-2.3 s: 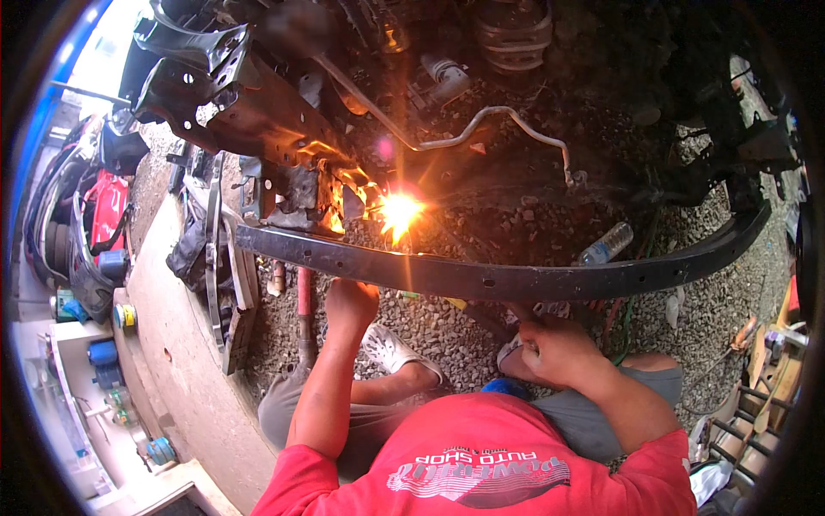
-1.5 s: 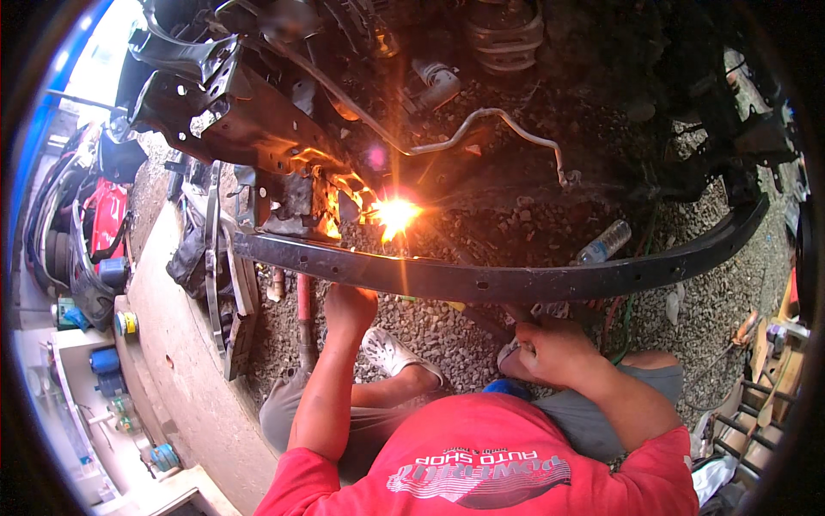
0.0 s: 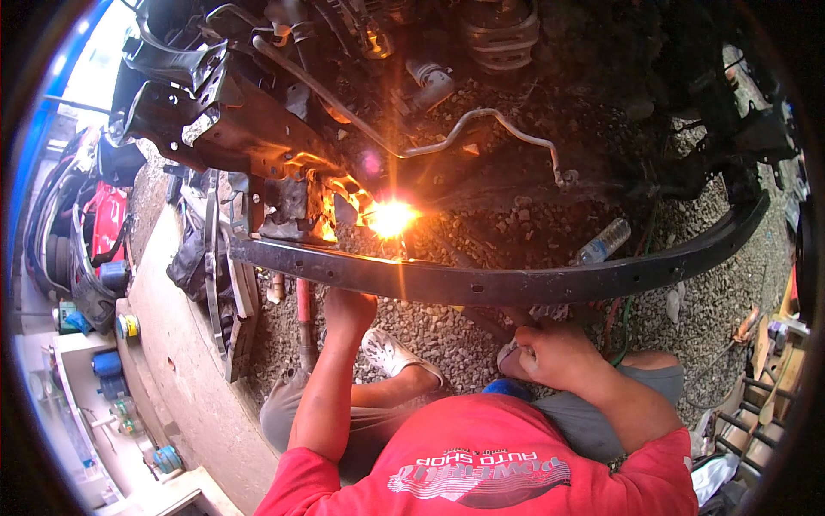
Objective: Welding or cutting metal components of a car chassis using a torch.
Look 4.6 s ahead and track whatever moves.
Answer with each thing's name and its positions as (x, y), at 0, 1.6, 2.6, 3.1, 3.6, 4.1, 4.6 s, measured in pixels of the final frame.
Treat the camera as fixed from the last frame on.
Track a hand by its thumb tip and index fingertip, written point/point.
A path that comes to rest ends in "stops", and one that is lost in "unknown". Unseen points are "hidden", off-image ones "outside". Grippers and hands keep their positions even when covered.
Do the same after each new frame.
left hand: (366, 285)/(363, 276) (367, 283)/(365, 274) (373, 280)/(368, 270) (376, 276)/(371, 268) (377, 275)/(370, 265) (379, 273)/(374, 262) (383, 270)/(379, 262)

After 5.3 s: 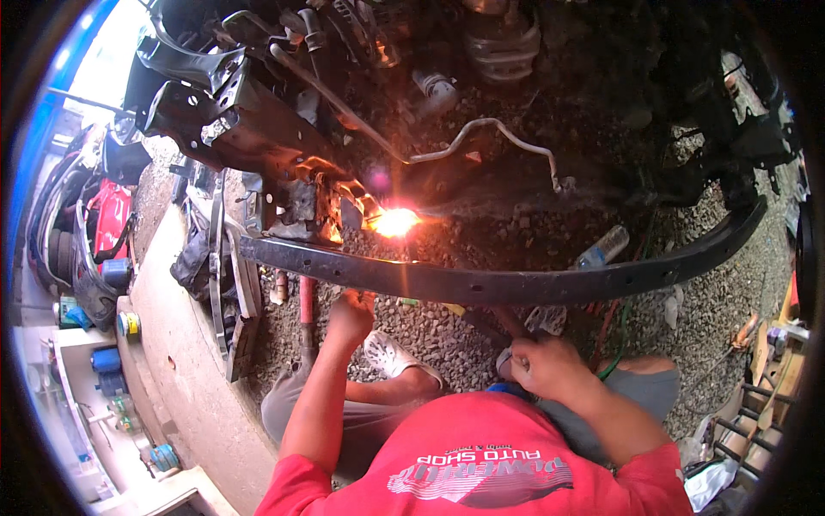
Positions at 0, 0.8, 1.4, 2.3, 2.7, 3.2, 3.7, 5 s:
thin metal filler rod: (365, 249) (379, 255) (354, 274) (373, 247) (371, 245) (367, 246) stops

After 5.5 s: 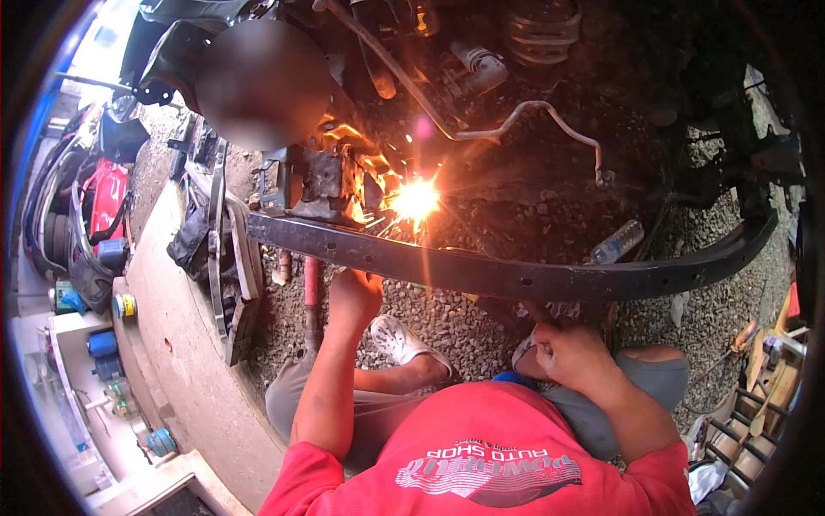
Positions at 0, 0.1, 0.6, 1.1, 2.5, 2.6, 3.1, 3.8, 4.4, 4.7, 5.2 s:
gas welding torch: (535, 310) (535, 310) (536, 309) (536, 310) (504, 307) stops
left hand: (373, 271)/(368, 277) (373, 271)/(367, 277) (375, 269)/(368, 273) (375, 266)/(367, 270) (371, 259)/(364, 259) (373, 259)/(364, 260) (371, 264)/(365, 261) (373, 264)/(367, 261) (372, 264)/(369, 259) (371, 265)/(369, 255) (373, 261)/(371, 249)
right hand: (542, 349)/(544, 343) (542, 348)/(544, 343) (536, 353)/(542, 343) (541, 345)/(544, 342) (511, 358)/(517, 356) stops

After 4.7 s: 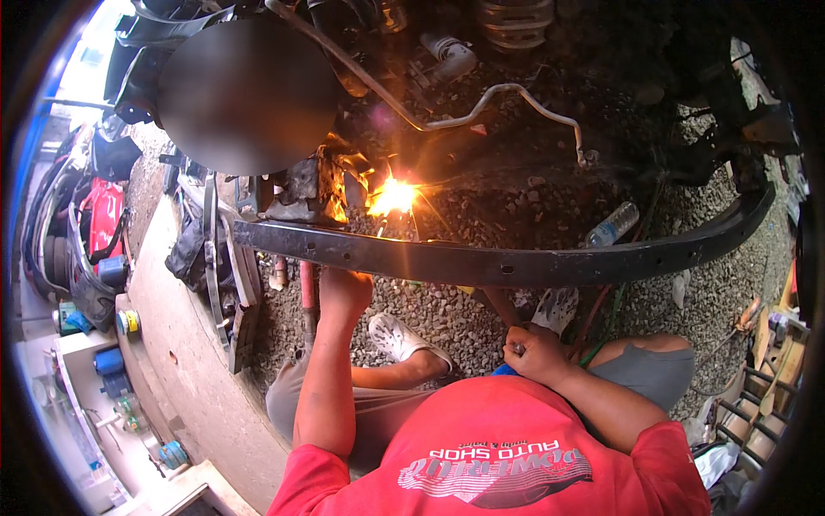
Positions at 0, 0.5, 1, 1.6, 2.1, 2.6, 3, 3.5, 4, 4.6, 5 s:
thin metal filler rod: (380, 226) (362, 218) (374, 222) stops
left hand: (361, 263)/(359, 254) (363, 260)/(360, 248) (370, 259)/(367, 249) (370, 257)/(368, 242) (372, 257)/(368, 242) (374, 256)/(370, 244) (374, 257)/(368, 246) (372, 254)/(369, 248) (379, 251)/(373, 232) (382, 249)/(379, 231) (380, 256)/(375, 241)

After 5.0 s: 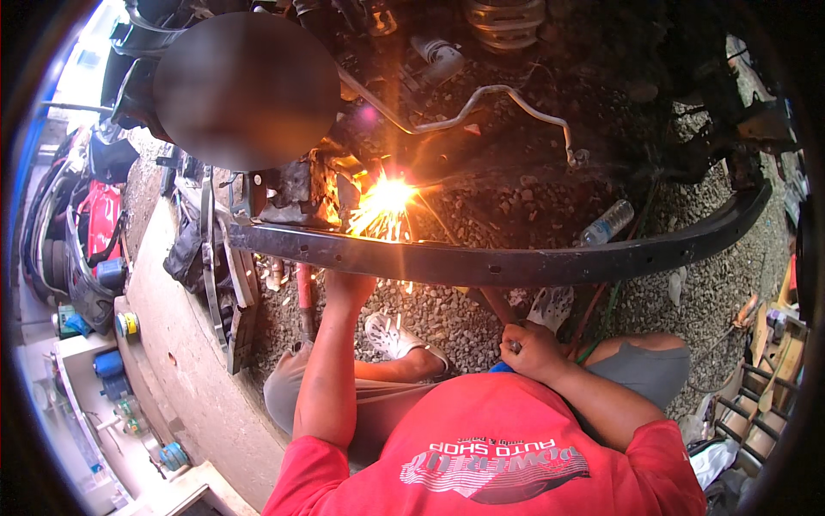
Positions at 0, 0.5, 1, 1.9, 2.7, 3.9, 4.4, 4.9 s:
thin metal filler rod: (362, 223) (362, 224) (368, 227) (364, 224) (362, 223) (362, 222) (347, 230) (362, 223)

